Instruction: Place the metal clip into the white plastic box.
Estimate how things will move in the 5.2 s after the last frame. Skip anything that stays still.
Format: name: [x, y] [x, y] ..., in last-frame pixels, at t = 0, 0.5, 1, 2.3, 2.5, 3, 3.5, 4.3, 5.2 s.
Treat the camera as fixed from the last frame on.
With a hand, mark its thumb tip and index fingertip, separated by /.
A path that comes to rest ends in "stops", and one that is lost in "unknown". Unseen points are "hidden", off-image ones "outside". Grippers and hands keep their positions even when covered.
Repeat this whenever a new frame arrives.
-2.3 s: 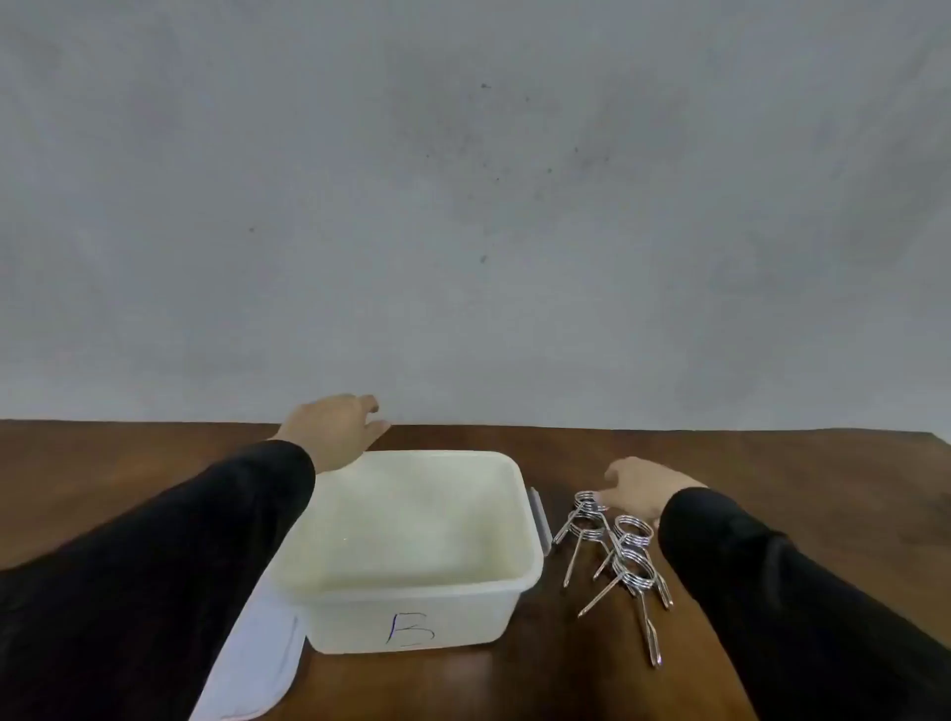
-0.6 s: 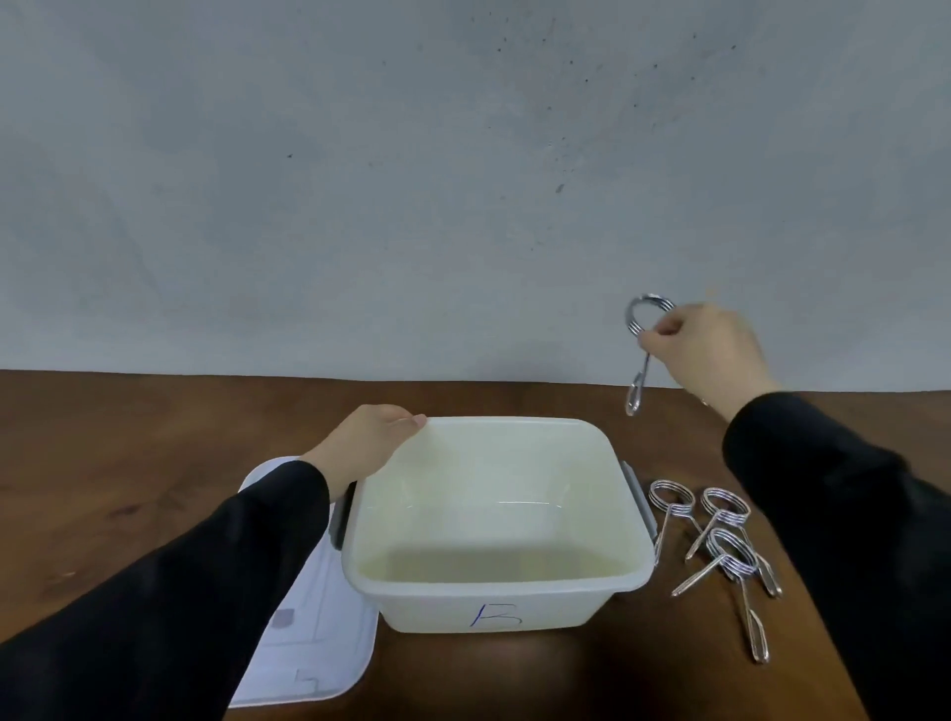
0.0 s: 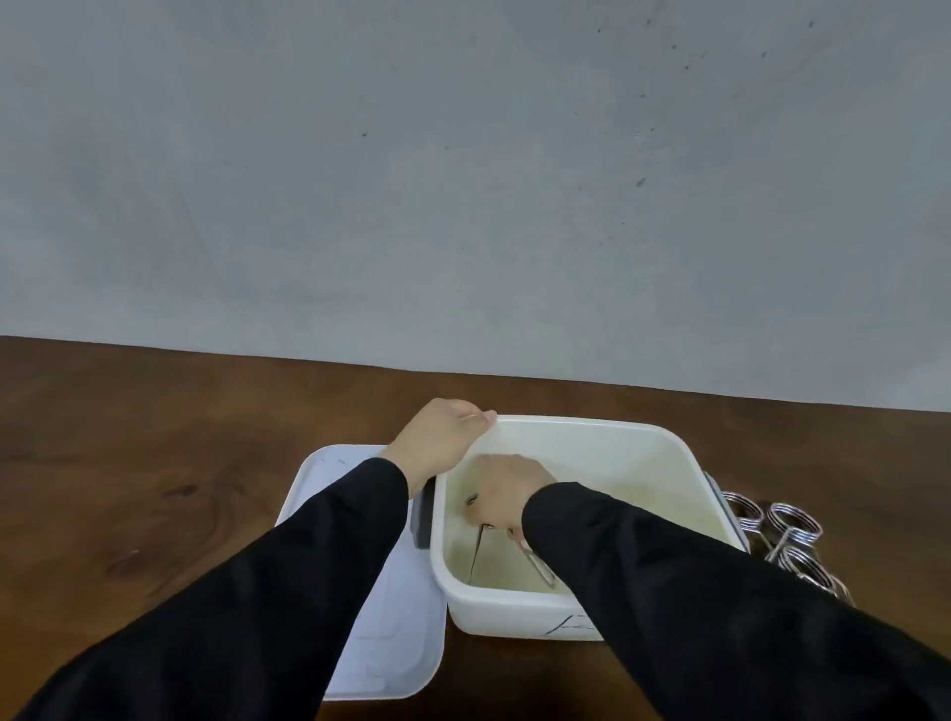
metal spring clip: [794, 531] [794, 531] [794, 531] [801, 439] [741, 359] [486, 523] stops
left hand: [489, 407]/[488, 414] [489, 410]/[488, 427] [495, 410]/[487, 422] [495, 411]/[490, 433] stops
right hand: [478, 507]/[482, 497] [485, 473]/[497, 488] [776, 491]/[795, 489] [804, 435]/[802, 444] [734, 343]/[743, 356] [479, 515]/[496, 513] [468, 512]/[478, 506] [765, 472]/[767, 477] [791, 555]/[808, 547]

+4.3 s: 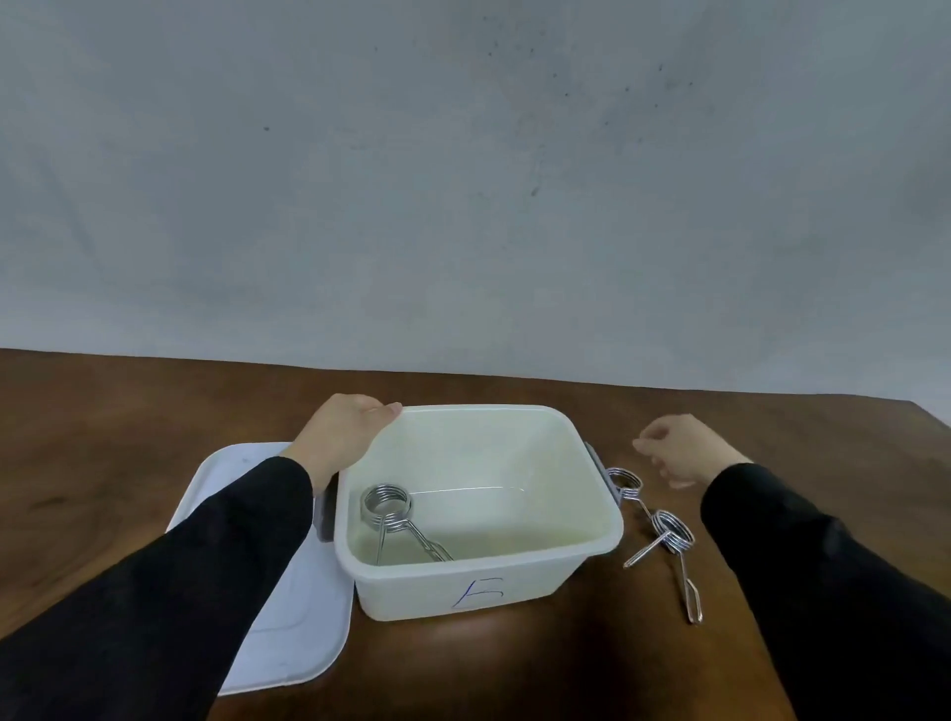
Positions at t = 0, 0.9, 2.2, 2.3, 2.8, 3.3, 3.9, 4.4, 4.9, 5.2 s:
metal spring clip: [672, 544] [679, 510] [510, 512] stops
metal spring clip: [627, 492] [627, 492] [627, 492] [627, 492] [620, 486] [636, 401] [508, 488] [511, 501] stops
left hand: [398, 400]/[395, 421] [401, 400]/[396, 419] [396, 399]/[393, 421] [398, 399]/[395, 420] [398, 401]/[391, 427] [399, 400]/[399, 422] [397, 400]/[394, 423] [396, 400]/[392, 424] [382, 385]/[381, 419] [285, 481]/[291, 485]
right hand: [637, 443]/[640, 448] [660, 513]/[673, 505] [591, 362]/[603, 390] [616, 408]/[624, 427] [615, 492]/[630, 499] [632, 392]/[652, 413] [499, 467]/[521, 473] [502, 482]/[519, 473] [492, 436]/[525, 459] [390, 463]/[434, 495]

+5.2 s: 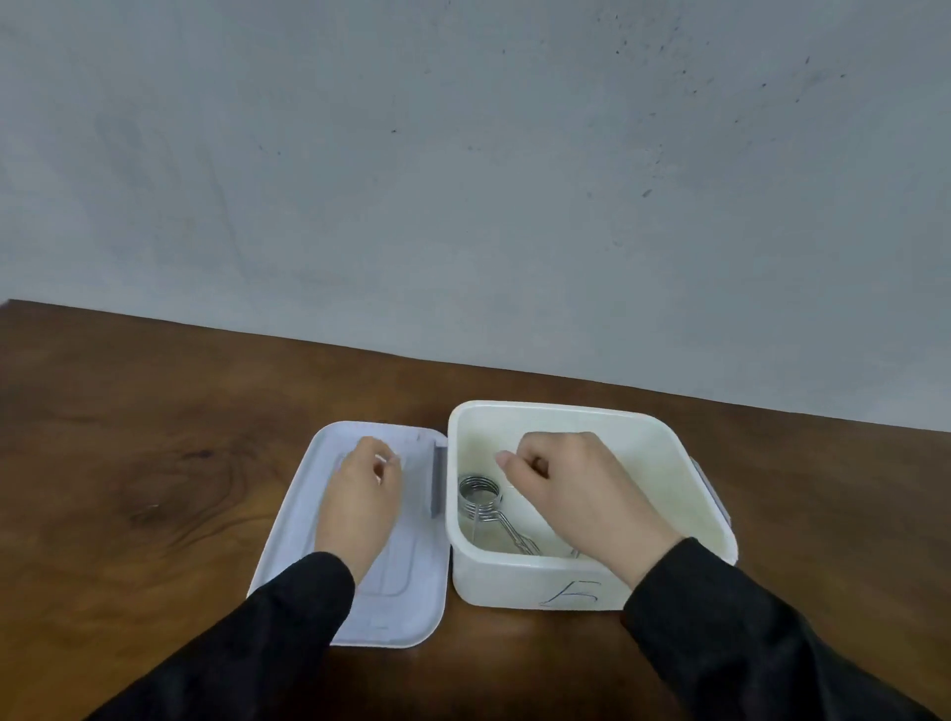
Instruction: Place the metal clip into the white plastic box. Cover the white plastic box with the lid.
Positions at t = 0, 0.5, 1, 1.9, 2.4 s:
white plastic lid: [366, 532] [360, 519] [408, 357] [557, 476] [551, 487]
left hand: [392, 459]/[397, 464] [405, 643]/[400, 657] [286, 390]/[306, 398] [480, 425]/[486, 455] [512, 473]/[487, 470]
right hand: [502, 453]/[542, 489] [432, 531]/[467, 545] [524, 430]/[541, 388] [688, 466]/[685, 472] [684, 472]/[680, 467]

